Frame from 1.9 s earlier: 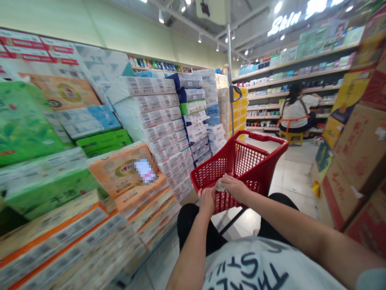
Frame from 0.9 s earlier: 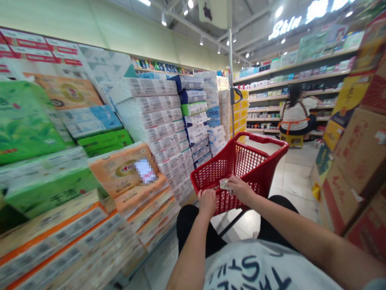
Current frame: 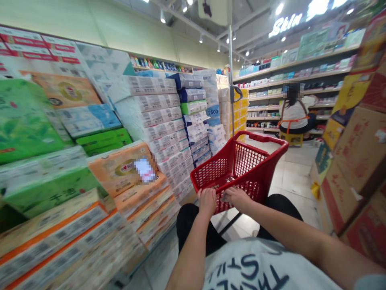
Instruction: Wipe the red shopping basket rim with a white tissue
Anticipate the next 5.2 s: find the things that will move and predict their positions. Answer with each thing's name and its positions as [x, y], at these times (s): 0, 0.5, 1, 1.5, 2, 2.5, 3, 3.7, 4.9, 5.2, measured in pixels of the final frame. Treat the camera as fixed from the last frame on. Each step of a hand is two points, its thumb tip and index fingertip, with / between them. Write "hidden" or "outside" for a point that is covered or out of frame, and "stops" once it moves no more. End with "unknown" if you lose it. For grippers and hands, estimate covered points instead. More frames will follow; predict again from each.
white tissue: [224, 197] [223, 198] [221, 197] [223, 196] [224, 195] [228, 198] [225, 194] [227, 189] [229, 184] [229, 184]
right hand: [228, 201]/[225, 200] [227, 201]/[223, 200] [226, 202]/[222, 201] [227, 199]/[223, 199] [228, 200]/[224, 198] [232, 201]/[227, 199] [232, 198]/[227, 197] [233, 190]/[227, 190] [233, 185]/[229, 185] [235, 184]/[229, 183]

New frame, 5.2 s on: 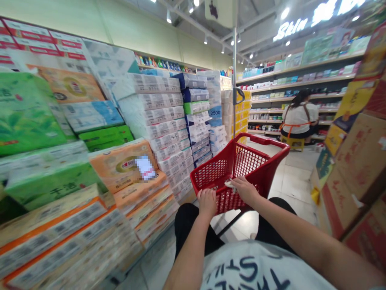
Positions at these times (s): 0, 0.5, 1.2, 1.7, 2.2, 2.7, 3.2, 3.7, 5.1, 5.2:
right hand: [235, 185]/[229, 184] [239, 184]/[233, 183] [238, 182]/[237, 184] [239, 183]/[236, 184] [239, 182]/[235, 182] [242, 182]/[235, 180] [242, 184]/[237, 183] [242, 183]/[236, 180] [238, 185]/[234, 183] [237, 185]/[233, 183]

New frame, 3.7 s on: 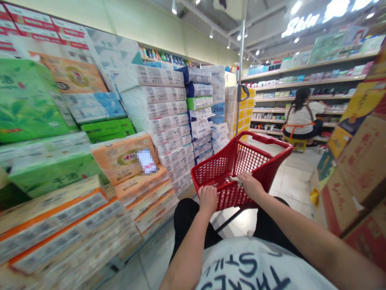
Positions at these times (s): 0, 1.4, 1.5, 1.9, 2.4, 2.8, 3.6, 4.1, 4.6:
white tissue: [236, 180] [234, 181] [233, 182] [231, 182] [230, 182] [228, 184] [227, 186] [229, 187] [221, 191]
right hand: [243, 182]/[237, 178] [239, 183]/[234, 181] [238, 183]/[233, 181] [235, 185]/[232, 184] [234, 187]/[230, 184] [230, 188]/[226, 185] [232, 188]/[224, 181] [233, 189]/[226, 185] [224, 190]/[221, 190]

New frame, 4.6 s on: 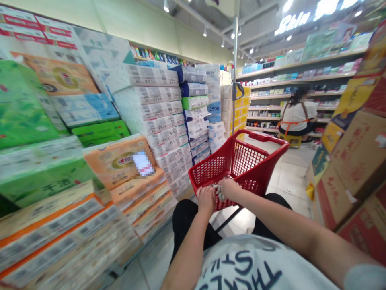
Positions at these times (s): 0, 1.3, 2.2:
white tissue: [219, 191] [229, 192] [221, 192]
left hand: [212, 190]/[214, 193] [212, 189]/[214, 191] [211, 190]/[214, 182]
right hand: [222, 190]/[219, 190] [233, 192]/[226, 187] [225, 194]/[221, 192]

